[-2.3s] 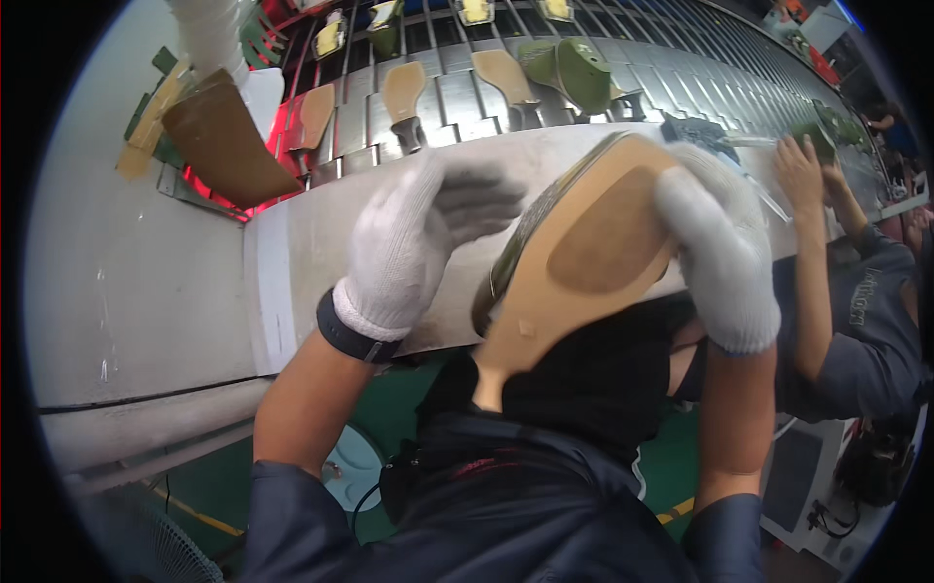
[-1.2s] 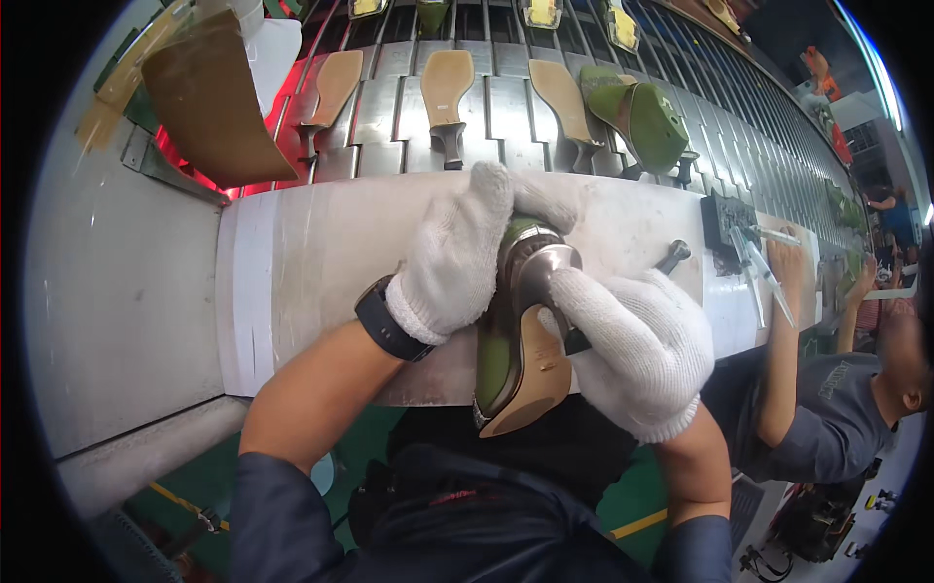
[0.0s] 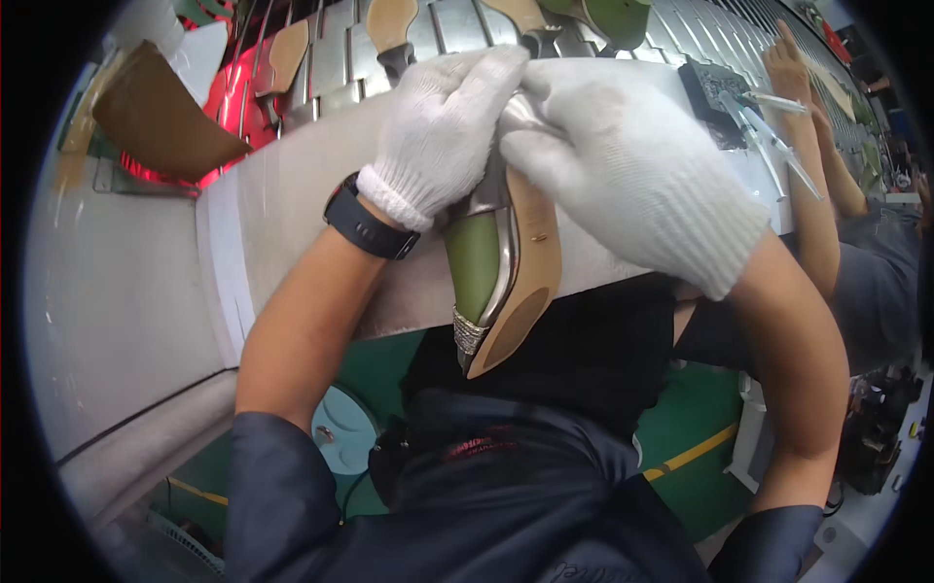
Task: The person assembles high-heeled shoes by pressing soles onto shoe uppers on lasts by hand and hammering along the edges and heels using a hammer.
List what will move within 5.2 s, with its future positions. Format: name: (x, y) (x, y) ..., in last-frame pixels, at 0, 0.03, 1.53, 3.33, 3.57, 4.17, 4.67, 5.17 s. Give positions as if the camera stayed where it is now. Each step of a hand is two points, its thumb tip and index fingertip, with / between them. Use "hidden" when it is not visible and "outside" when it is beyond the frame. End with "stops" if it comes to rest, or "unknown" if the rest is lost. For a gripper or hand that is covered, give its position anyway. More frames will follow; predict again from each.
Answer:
silver high-heeled shoe with tan sole on green last: (504, 240) (503, 246) (513, 243) (465, 258) (469, 257) (484, 209) (496, 195) (493, 177)
cobbler's hammer: (660, 136) (660, 136) (660, 136) hidden hidden (633, 191) (672, 256) (644, 195)
left hand: (514, 57)/(535, 91) (519, 57)/(539, 91) (546, 86)/(537, 105) (485, 322)/(439, 248) (487, 318)/(439, 243) (503, 256)/(464, 133) (505, 234)/(495, 111) (510, 202)/(500, 114)
right hand: (508, 134)/(535, 118) (515, 133)/(539, 117) (522, 208)/(538, 150) (479, 300)/(472, 201) (499, 290)/(470, 213) (658, 193)/(637, 146) (609, 245)/(617, 175) (625, 172)/(583, 154)

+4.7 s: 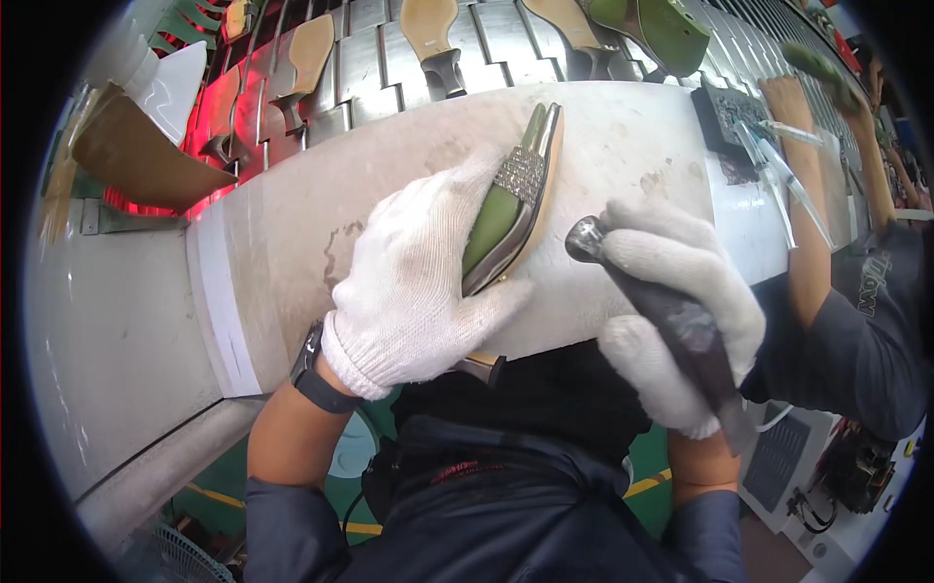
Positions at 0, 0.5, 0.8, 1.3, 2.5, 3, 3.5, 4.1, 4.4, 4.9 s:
silver high-heeled shoe with tan sole on green last: (489, 240) (485, 226) (479, 228) (486, 216) (485, 240) (480, 255) (440, 280) (447, 278) (439, 279) (471, 248)
cobbler's hammer: (671, 318) (645, 236) (633, 238) (654, 211) (620, 317) (554, 367) (514, 422) (495, 421) (540, 368) (630, 173)
left hand: (498, 279)/(490, 147) (503, 254)/(495, 151) (491, 228)/(490, 156) (492, 229)/(496, 156) (479, 209)/(483, 172) (466, 216)/(473, 178) (419, 214)/(442, 179) (419, 238)/(433, 197) (420, 241)/(429, 183) (482, 264)/(466, 147)
right hand: (606, 309)/(619, 237) (629, 233)/(585, 200) (622, 240)/(580, 213) (581, 227)/(558, 189) (550, 296)/(518, 256) (498, 342)/(515, 292) (467, 405)/(461, 362) (453, 394)/(437, 363) (485, 358)/(478, 319) (549, 152)/(524, 136)

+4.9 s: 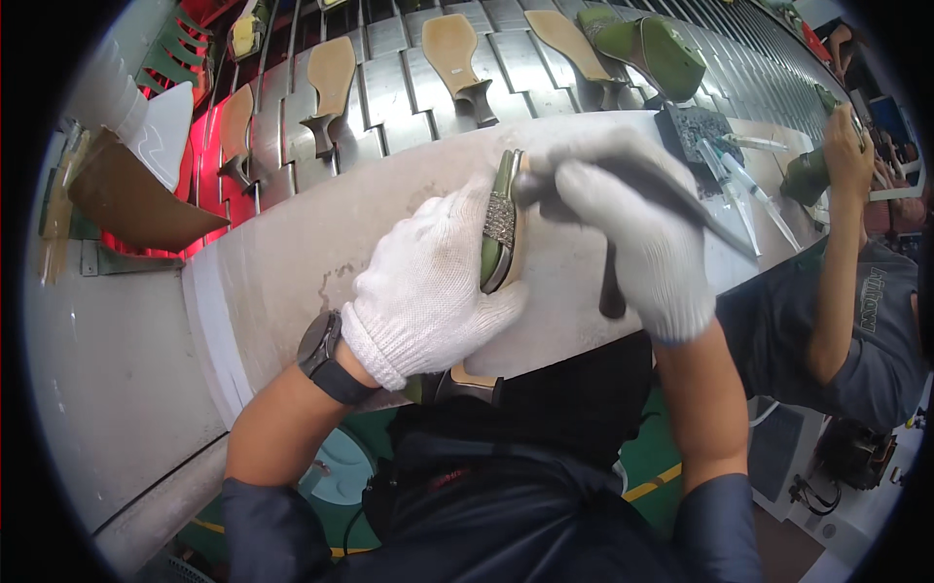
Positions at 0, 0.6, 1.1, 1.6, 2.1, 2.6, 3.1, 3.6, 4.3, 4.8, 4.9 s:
silver high-heeled shoe with tan sole on green last: (493, 262) (469, 414) outside (394, 390) (398, 373) (387, 368) (390, 355) (398, 328) (407, 320) (401, 327) (390, 329)
cobbler's hammer: (635, 182) (645, 270) (767, 459) (585, 414) (587, 409) (571, 511) (588, 461) (586, 348) (573, 304) (535, 262) (554, 276)
left hand: (503, 276)/(485, 173) (528, 342)/outside (590, 403)/(623, 262) (493, 413)/(445, 388) (491, 411)/(446, 400) (467, 407)/(454, 399) (468, 406)/(458, 406) (482, 423)/(470, 426) (497, 425)/(490, 426) (494, 436)/(486, 434) (488, 427)/(483, 428)
right hand: (572, 169)/(547, 157) (616, 264)/(601, 248) outside/(741, 443) (548, 423)/(527, 393) (540, 432)/(529, 390) (495, 504)/(482, 485) (516, 472)/(506, 432) (508, 376)/(496, 330) (475, 335)/(473, 303) (438, 314)/(439, 268) (456, 319)/(452, 276)

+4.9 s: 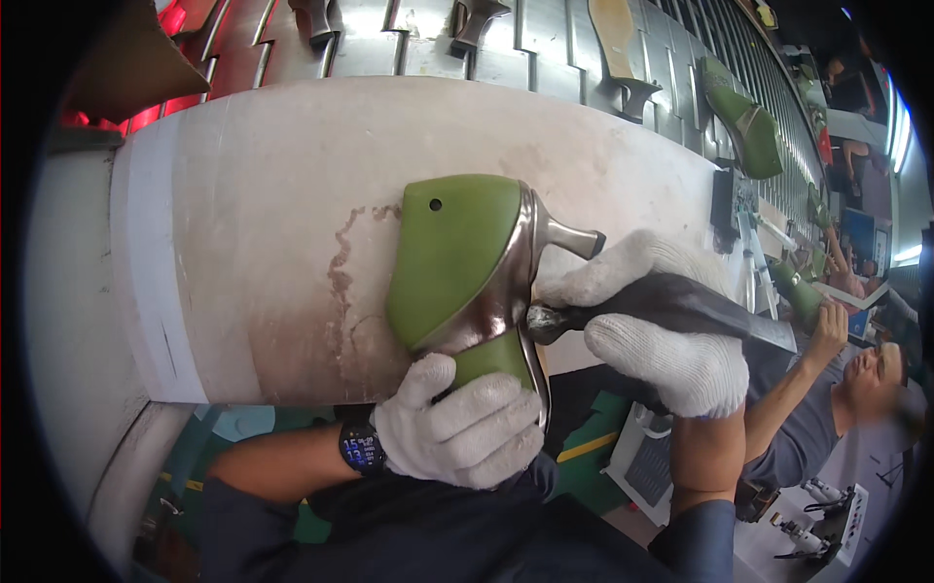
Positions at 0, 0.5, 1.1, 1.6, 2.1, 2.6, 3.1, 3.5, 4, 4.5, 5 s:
silver high-heeled shoe with tan sole on green last: (474, 309) (480, 321) (476, 325) (484, 331) (395, 237) (784, 201) (729, 73) (739, 81) stops
cobbler's hammer: (664, 306) (691, 466) (628, 489) (627, 494) (660, 283) stops
left hand: (516, 420)/(536, 429) (502, 400)/(502, 411) (501, 387)/(530, 397) (505, 390)/(518, 394) (97, 379)/(184, 199) (588, 285)/(615, 205) (553, 316)/(589, 268) (549, 309)/(583, 256) (514, 282)/(539, 234) (521, 295)/(547, 243) (538, 299)/(560, 250)
right hand: (583, 327)/(570, 270) (733, 498)/(706, 430) (578, 493)/(579, 430) (562, 487)/(577, 443) (625, 387)/(593, 320) (784, 245)/(760, 196) (721, 74)/(730, 93) (696, 179)/(702, 164) (693, 185)/(678, 174) (688, 180)/(673, 169) (687, 176)/(673, 170)

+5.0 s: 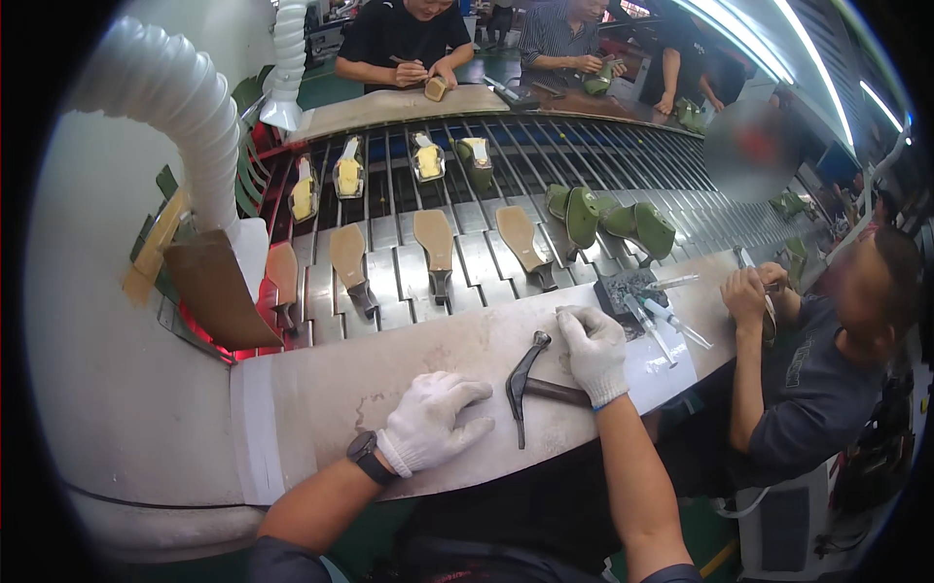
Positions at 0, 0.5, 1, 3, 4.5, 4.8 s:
tan sole with silver heel: (522, 242) (522, 242) (522, 242) (445, 347) (450, 362) (449, 365)
silver shoe upper on green last: (476, 159) (476, 159) (476, 159) (476, 159) (474, 164) (344, 267)
left hand: (484, 419)/(485, 390) (480, 424)/(480, 398) (452, 420)/(461, 396) (451, 410)/(449, 356) (494, 161)/(463, 151) (353, 310)/(322, 260)
right hand: (564, 310)/(560, 312) (557, 322)/(554, 323) (550, 315)/(549, 323) (469, 405)/(474, 369) (487, 440)/(490, 416) (490, 416)/(520, 371)

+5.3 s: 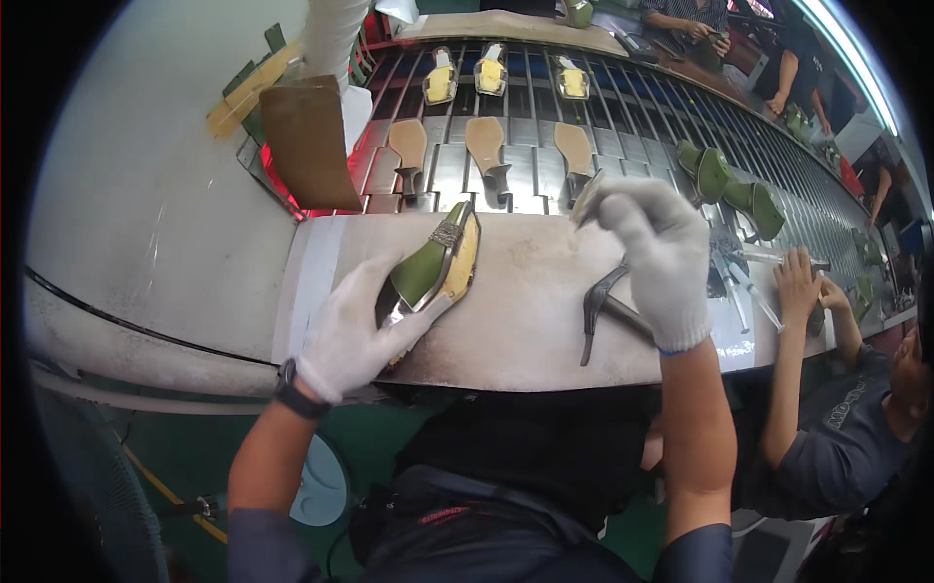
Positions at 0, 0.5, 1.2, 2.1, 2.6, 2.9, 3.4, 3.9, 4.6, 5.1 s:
tan sole with silver heel: (595, 204) (540, 251) (532, 258) (517, 371) (480, 363) (474, 366) (470, 369) (490, 339) (533, 272) (422, 385)
silver shoe upper on green last: (426, 280) (436, 227) (453, 240) (340, 225) (358, 260) (354, 263) (332, 247) (338, 278) (398, 247) (350, 296)
left hand: (424, 318)/(399, 247) (459, 283)/(450, 230) (416, 245)/(418, 202) (498, 275)/(520, 232) (473, 389)/(509, 267) (471, 387)/(503, 272) (445, 299)/(502, 274) (395, 190)/(527, 222) (468, 200)/(516, 152) (361, 310)/(380, 294)
right hand: (623, 203)/(609, 199) (504, 277)/(496, 308) (514, 339)/(532, 313) (505, 396)/(478, 386) (490, 399)/(466, 399) (485, 401)/(458, 399) (484, 402)/(466, 407) (511, 354)/(487, 342) (555, 264)/(531, 269) (433, 416)/(443, 423)

